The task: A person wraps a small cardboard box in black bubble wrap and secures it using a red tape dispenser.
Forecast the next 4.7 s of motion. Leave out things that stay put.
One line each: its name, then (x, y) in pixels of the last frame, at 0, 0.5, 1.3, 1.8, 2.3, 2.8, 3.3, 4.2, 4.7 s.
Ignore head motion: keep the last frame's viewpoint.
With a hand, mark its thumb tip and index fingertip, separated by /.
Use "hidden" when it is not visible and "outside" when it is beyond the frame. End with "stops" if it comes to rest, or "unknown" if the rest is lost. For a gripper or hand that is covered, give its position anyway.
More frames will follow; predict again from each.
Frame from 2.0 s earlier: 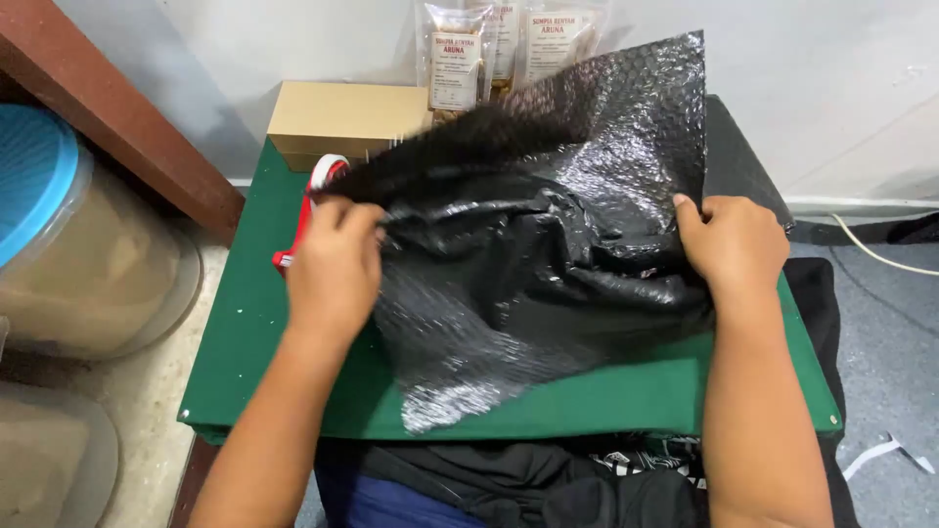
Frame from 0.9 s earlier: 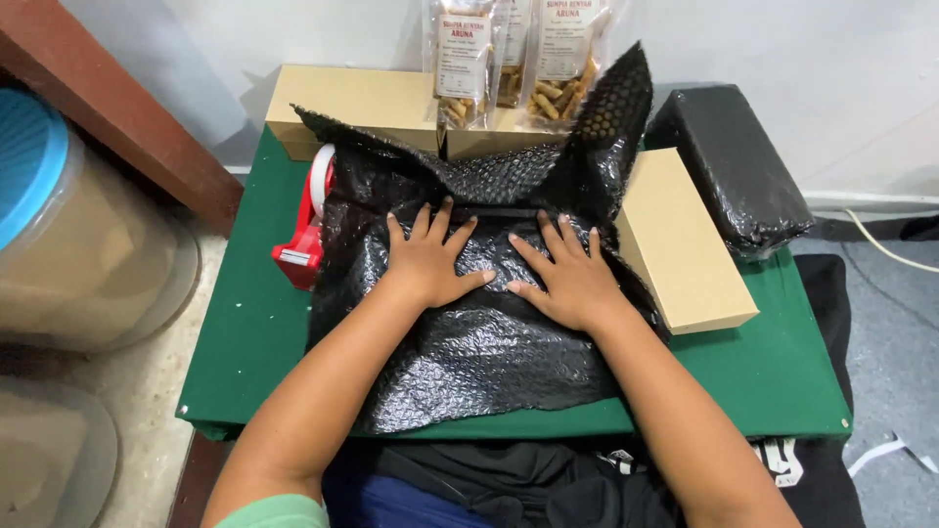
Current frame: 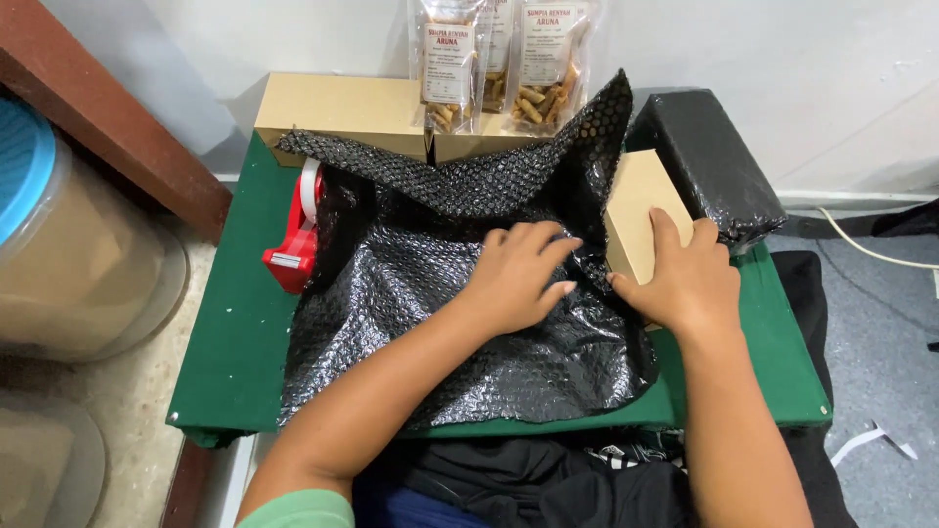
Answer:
black bubble wrap sheet: (462, 271) (461, 283) (463, 286) (461, 305) stops
small tan cardboard box: (654, 235) (656, 241) (732, 235) (545, 272) (480, 260) (483, 261) (498, 240) (493, 255) (509, 228)
left hand: (569, 285)/(574, 243) (623, 189)/(632, 165) (581, 122)/(610, 144) (467, 245)/(469, 190) (425, 263)/(379, 214) (433, 265)/(380, 215) (452, 241)/(404, 195) (439, 256)/(392, 211) (463, 225)/(416, 184)
right hand: (612, 280)/(659, 218) (626, 324)/(672, 244) (775, 337)/(816, 231) (633, 346)/(595, 260) (566, 265)/(550, 216) (551, 266)/(549, 218) (568, 243)/(566, 199) (561, 256)/(563, 206) (578, 229)/(586, 179)

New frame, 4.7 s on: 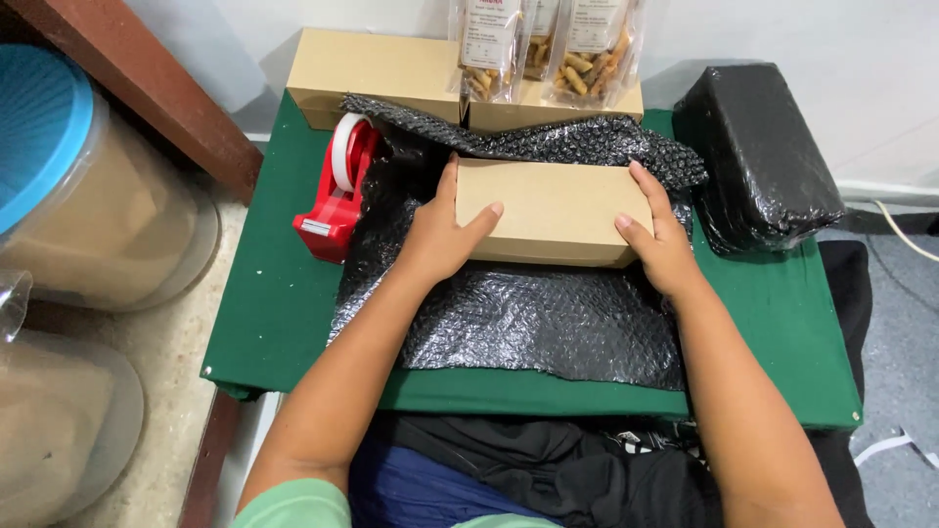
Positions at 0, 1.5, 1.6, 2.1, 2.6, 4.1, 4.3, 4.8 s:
black bubble wrap sheet: (516, 267) (547, 214) (555, 194) (551, 174) (563, 224) (550, 286) (539, 282) (554, 275)
small tan cardboard box: (549, 211) (572, 187) (572, 187) (572, 187) (572, 187) (702, 133) (770, 100) (810, 121)
left hand: (500, 204)/(452, 157) (459, 267)/(469, 261) (458, 237)/(468, 232) (459, 197)/(466, 184) (449, 200)/(433, 181) (437, 230)/(443, 223) (428, 216)/(430, 209) (440, 207)/(443, 198)
right hand: (620, 215)/(632, 161) (628, 333)/(613, 268) (663, 271)/(647, 252) (658, 214)/(656, 204) (674, 209)/(670, 216) (797, 150)/(796, 141) (877, 119)/(873, 122) (905, 122)/(894, 152)

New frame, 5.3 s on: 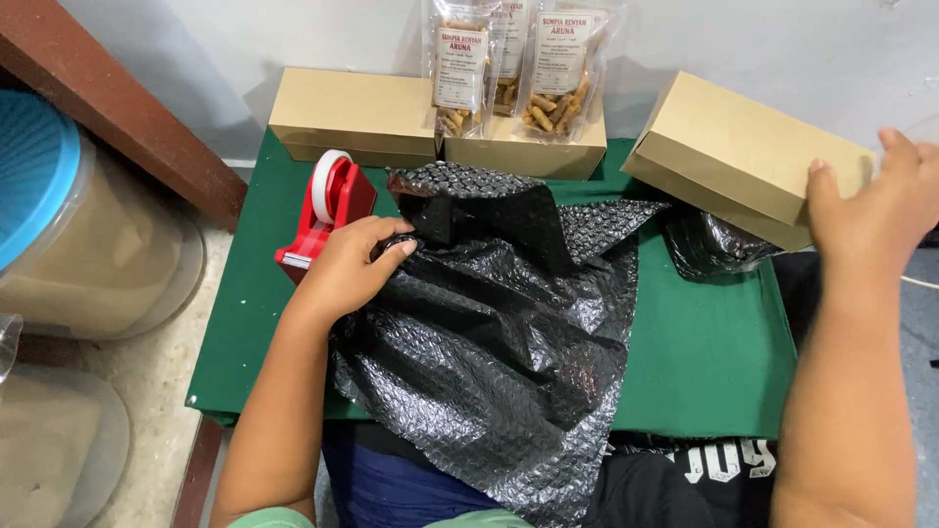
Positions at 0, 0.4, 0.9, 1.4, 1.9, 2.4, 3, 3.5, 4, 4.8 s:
black bubble wrap sheet: (496, 323) (498, 306) (493, 234) (482, 313) (493, 322) (500, 330) (514, 263) (515, 286) (502, 272) (504, 275)
left hand: (411, 245)/(412, 231) (398, 233)/(413, 219) (322, 196)/(320, 183) (349, 229)/(297, 162) (483, 275)/(470, 219) (441, 238)/(421, 210) (482, 228)/(461, 148) (486, 286)/(463, 234) (472, 257)/(466, 210) (654, 190)/(657, 138)
right hand: (821, 166)/(885, 133) (609, 233)/(585, 181) (656, 317)/(641, 315) (541, 282)/(537, 253) (541, 286)/(546, 241) (583, 249)/(596, 230) (569, 227)/(590, 176) (525, 243)/(540, 210) (532, 265)/(532, 226) (706, 185)/(725, 166)

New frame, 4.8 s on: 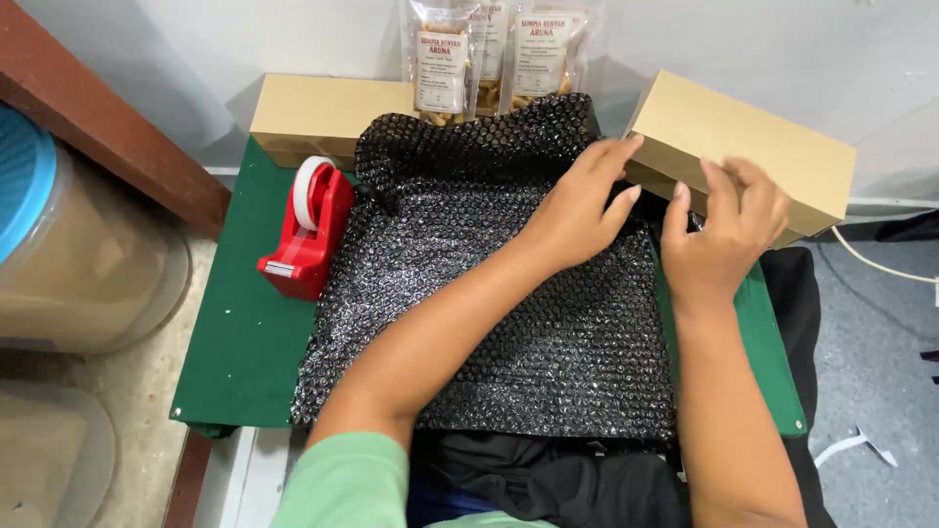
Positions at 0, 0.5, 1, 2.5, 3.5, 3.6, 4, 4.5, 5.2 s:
black bubble wrap sheet: (487, 276) (487, 276) (487, 276) (487, 276) (487, 276) (487, 276) (490, 272) (488, 225) (493, 239)
small tan cardboard box: (738, 155) (748, 153) (729, 146) (503, 269) (501, 267) (501, 269) (502, 264) (502, 264) (506, 239)
left hand: (635, 190)/(637, 137) (642, 170)/(637, 126) (629, 170)/(613, 134) (426, 268)/(403, 255) (427, 261)/(400, 220) (424, 267)/(396, 221) (441, 436)/(445, 386) (443, 289)/(448, 281) (444, 257)/(444, 217)
right hand: (686, 183)/(703, 164) (673, 185)/(702, 153) (656, 183)/(658, 154) (572, 262)/(592, 224) (571, 263)/(580, 217) (568, 289)/(580, 265) (526, 440)/(524, 390) (590, 314)/(582, 299) (585, 257)/(579, 215)

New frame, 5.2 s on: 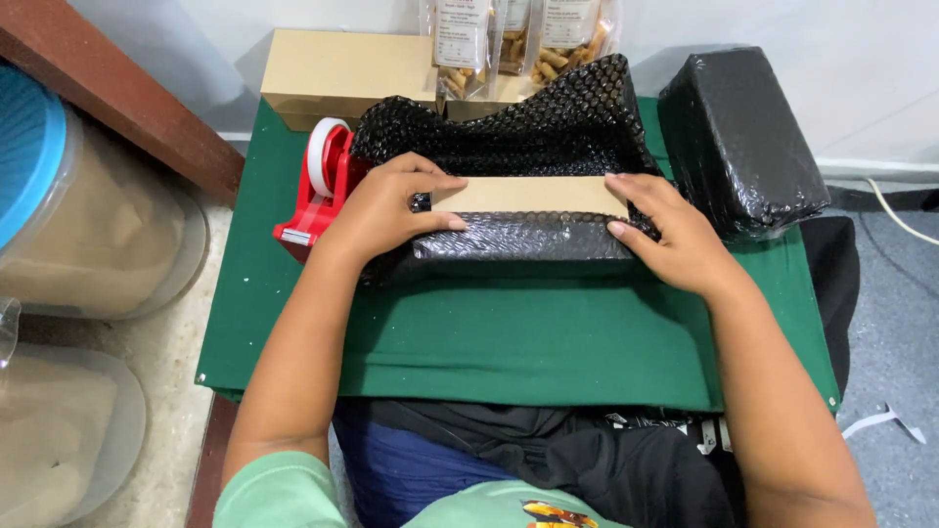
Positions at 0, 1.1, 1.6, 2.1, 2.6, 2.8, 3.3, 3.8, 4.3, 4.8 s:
black bubble wrap sheet: (514, 205) (517, 204) (508, 204) (529, 213) (527, 206) (526, 202) (516, 191) (509, 185) (494, 194) (492, 195)
small tan cardboard box: (528, 205) (524, 197) (552, 196) (556, 193) (561, 189) (562, 188) (563, 187) (558, 183) hidden hidden
left hand: (462, 224)/(463, 182) (523, 288)/(540, 231) (520, 253)/(545, 220) (524, 246)/(521, 240) (518, 252)/(525, 210) (520, 252)/(530, 213) (514, 252)/(529, 212) (498, 241)/(511, 210) (495, 236)/(511, 205) (502, 231)/(499, 204)
right hand: (612, 224)/(607, 179) (550, 147)/(521, 100) (606, 183)/(600, 176) (560, 281)/(561, 279) (704, 184)/(697, 176) (739, 143)/(738, 134) (622, 246)/(620, 197) (604, 193)/(606, 162) (603, 225)/(581, 217) (580, 262)/(568, 241)

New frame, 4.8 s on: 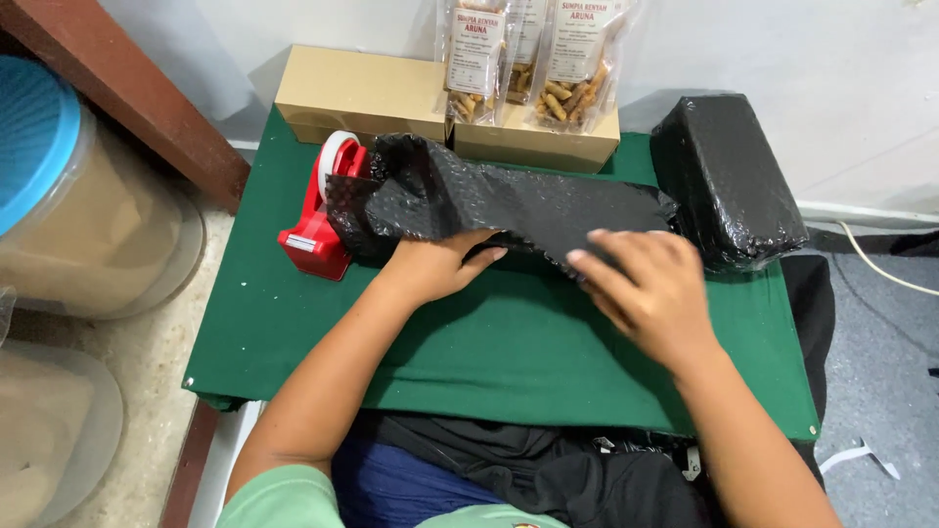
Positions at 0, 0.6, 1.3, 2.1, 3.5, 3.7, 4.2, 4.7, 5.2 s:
black bubble wrap sheet: (506, 208) (518, 208) (513, 219) (512, 230) (531, 221) (536, 241) (549, 247) stops
left hand: (511, 244)/(508, 220) (502, 249)/(508, 219) (396, 195)/(391, 174) (504, 295)/(528, 239) (506, 237)/(510, 236) (508, 270)/(531, 238) (515, 242)/(529, 216) (524, 285)/(529, 221) (536, 294)/(537, 219)
right hand: (585, 278)/(575, 256) (619, 299)/(642, 209) (502, 271)/(494, 242) (578, 281)/(560, 274) (603, 268)/(602, 253) (633, 290)/(625, 246) (616, 287)/(616, 231) (613, 293)/(619, 230) (577, 286)/(578, 237)

